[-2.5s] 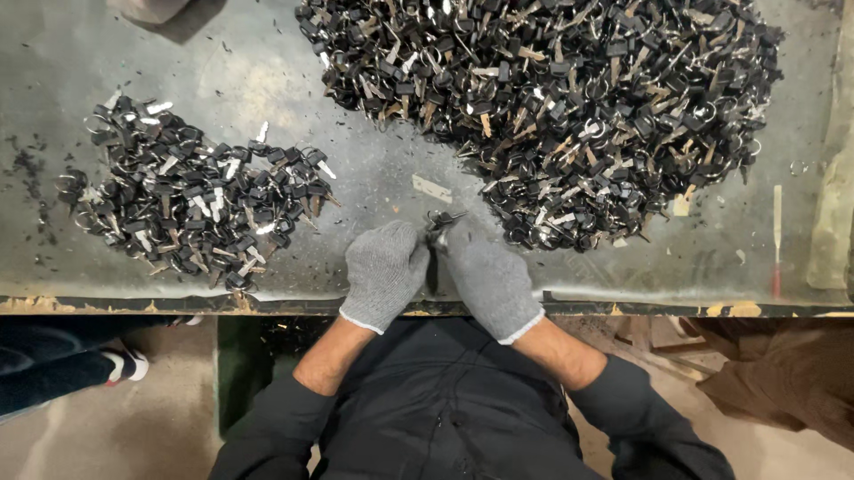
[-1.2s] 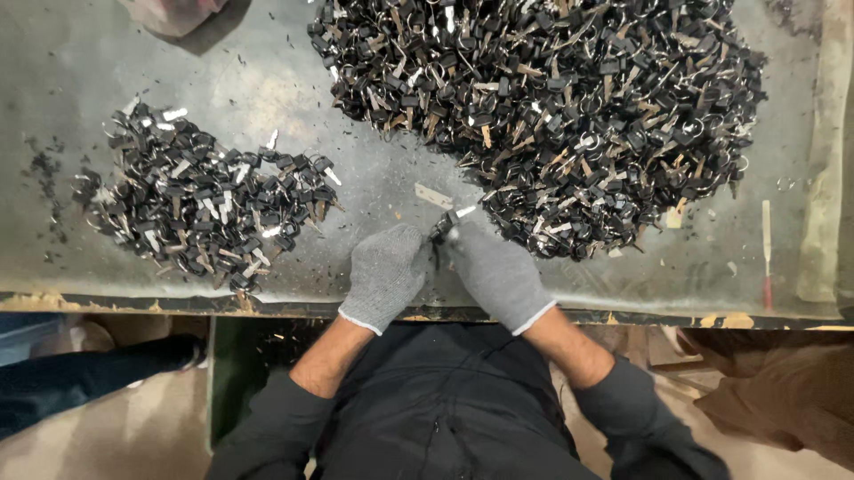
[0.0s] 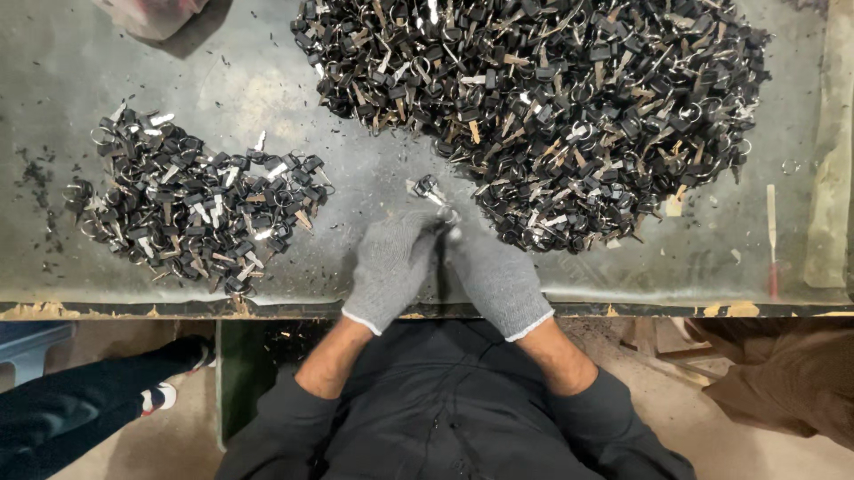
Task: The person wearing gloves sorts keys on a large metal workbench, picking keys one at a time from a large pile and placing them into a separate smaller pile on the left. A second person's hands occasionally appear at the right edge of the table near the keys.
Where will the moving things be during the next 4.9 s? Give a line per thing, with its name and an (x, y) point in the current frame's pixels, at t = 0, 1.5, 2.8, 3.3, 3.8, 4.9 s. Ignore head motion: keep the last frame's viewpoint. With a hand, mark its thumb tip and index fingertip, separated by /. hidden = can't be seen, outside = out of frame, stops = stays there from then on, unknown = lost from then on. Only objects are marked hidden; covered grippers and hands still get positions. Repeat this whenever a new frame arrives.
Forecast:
black-headed keys on a ring: (442, 217) (436, 216) (428, 227) (436, 227) (415, 224) (431, 217)
small metal trimming knife: (454, 233) (450, 227) (449, 217) (437, 244) (454, 244) (435, 230)
left hand: (433, 236)/(439, 216) (422, 248)/(426, 226) (417, 244)/(413, 218) (419, 253)/(417, 249) (430, 259)/(418, 258) (416, 240)/(422, 222)
right hand: (455, 254)/(462, 241) (444, 247)/(451, 225) (443, 239)/(459, 223) (439, 260)/(452, 246) (452, 257)/(467, 238) (453, 246)/(464, 230)

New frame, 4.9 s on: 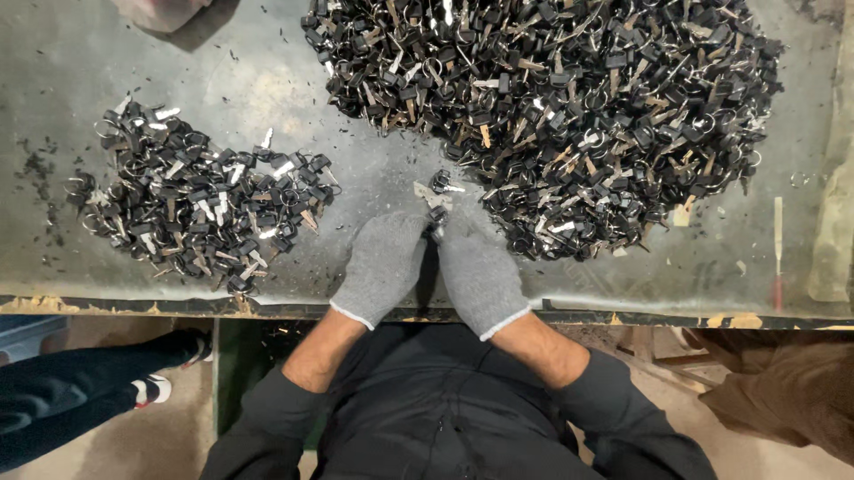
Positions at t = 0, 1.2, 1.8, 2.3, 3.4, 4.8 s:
left hand: (421, 242)/(426, 224) (422, 238)/(429, 217) (424, 244)/(433, 227) (427, 245)/(435, 219) (419, 246)/(434, 217) (434, 250)/(424, 250)
right hand: (457, 248)/(468, 233) (438, 244)/(447, 225) (449, 252)/(464, 232) (449, 241)/(463, 219) (441, 249)/(455, 242) (451, 251)/(466, 233)

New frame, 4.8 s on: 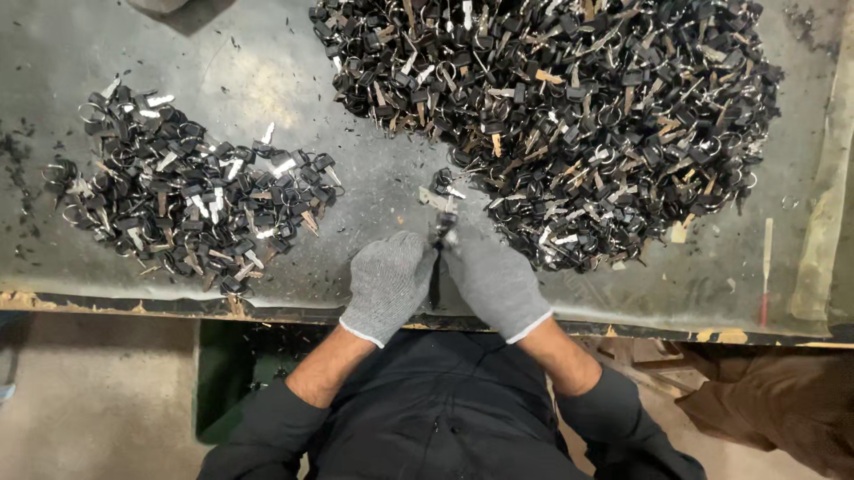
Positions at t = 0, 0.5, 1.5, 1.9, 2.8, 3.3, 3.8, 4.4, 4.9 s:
black-headed keys on a ring: (443, 225) (433, 226) (435, 222) (437, 230) (432, 218) (426, 234) (449, 223) (450, 224) (432, 219)
small metal trimming knife: (451, 239) (444, 235) (443, 234) (447, 252) (441, 230) (454, 262) (453, 252) (444, 240) (437, 243)
left hand: (432, 254)/(422, 253) (418, 249)/(418, 225) (418, 246)/(417, 233) (418, 249)/(410, 244) (413, 248)/(410, 238) (418, 234)/(430, 214) (430, 243)/(429, 214) (425, 250)/(428, 232) (418, 252)/(428, 220)
right hand: (449, 256)/(464, 237) (437, 257)/(455, 233) (434, 254)/(449, 230) (442, 267)/(454, 240) (453, 255)/(454, 233) (452, 280)/(461, 243) (454, 270)/(466, 236) (454, 242)/(469, 240) (440, 256)/(446, 238)

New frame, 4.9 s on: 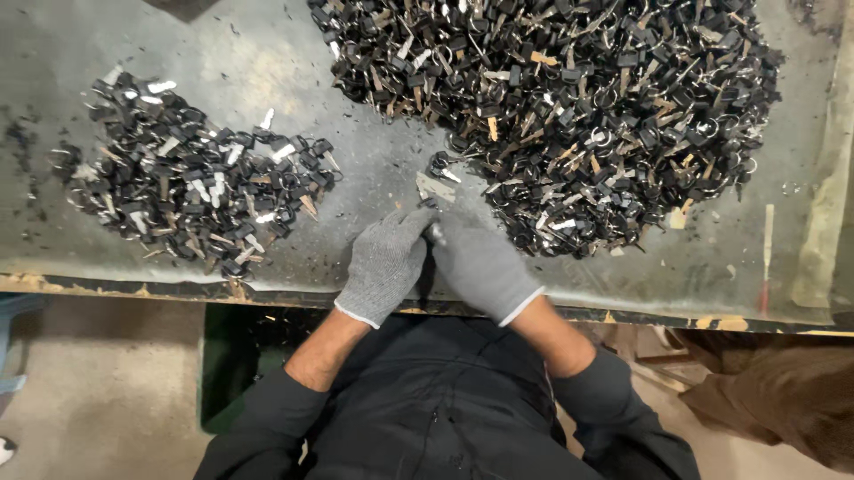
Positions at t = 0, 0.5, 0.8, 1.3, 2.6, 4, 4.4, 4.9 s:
black-headed keys on a ring: (442, 165) (442, 165) (442, 165) (442, 165) (433, 259) (444, 212) (440, 218) (436, 226)
black-headed keys on a ring: (431, 207) (437, 224) (442, 226) (326, 205) stops
small metal trimming knife: (436, 232) (443, 240) (450, 234) (464, 228) (455, 268) (445, 234) stops
left hand: (417, 240)/(427, 208) (424, 247)/(417, 242) (428, 245)/(424, 237) (454, 191)/(421, 163) (439, 264)/(441, 240) (423, 242)/(423, 226) stops
right hand: (440, 245)/(445, 227) (459, 248)/(465, 223) (453, 243)/(469, 225) (453, 248)/(471, 220) (450, 278)/(450, 251) (439, 255)/(452, 233) (454, 250)/(459, 235) (456, 248)/(465, 241)

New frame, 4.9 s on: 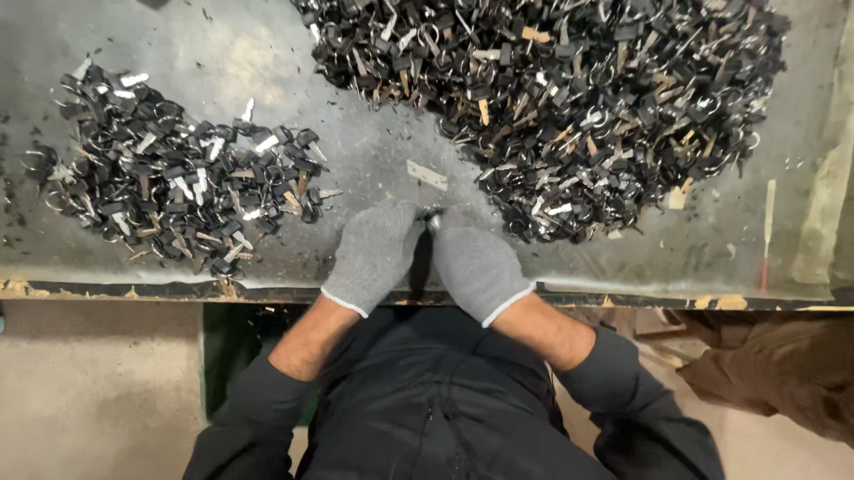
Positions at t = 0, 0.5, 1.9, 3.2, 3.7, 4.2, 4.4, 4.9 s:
black-headed keys on a ring: (430, 213) (440, 206) (436, 193) (428, 211) (430, 208) (429, 205) (437, 196) (438, 215)
left hand: (418, 228)/(416, 215) (411, 233)/(416, 215) (412, 229)/(419, 187) (417, 243)/(415, 230) stops
right hand: (452, 235)/(461, 227) (443, 232)/(456, 227) (438, 232)/(453, 218) (434, 244)/(446, 230) (439, 231)/(456, 191) (442, 229)/(461, 208) (438, 236)/(454, 206) (453, 242)/(464, 190)

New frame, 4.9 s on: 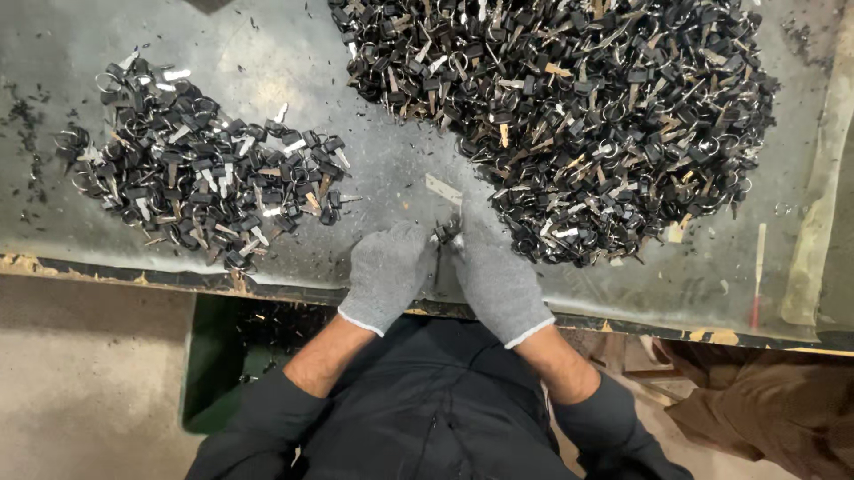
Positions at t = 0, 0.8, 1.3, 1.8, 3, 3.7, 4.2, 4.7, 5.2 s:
black-headed keys on a ring: (447, 231) (448, 224) (436, 231) (429, 220) (437, 219) (442, 229) (441, 224) (448, 220) (455, 229)
small metal trimming knife: (458, 241) (449, 247) (461, 255) (453, 251) (449, 235) (461, 241) (454, 236) (463, 224) (448, 247)
left hand: (428, 245)/(419, 245) (426, 256)/(418, 255) (427, 255)/(424, 236) (430, 237)/(418, 216) (416, 241)/(412, 202) (428, 246)/(422, 233) (426, 248)/(420, 248) (425, 250)/(423, 244) (429, 253)/(422, 252)
right hand: (458, 259)/(473, 210) (435, 270)/(448, 255) (459, 272)/(462, 244) (452, 265)/(468, 247) (450, 245)/(462, 239) (456, 264)/(462, 243) (451, 248)/(467, 212) (446, 242)/(457, 232) (446, 258)/(456, 249)

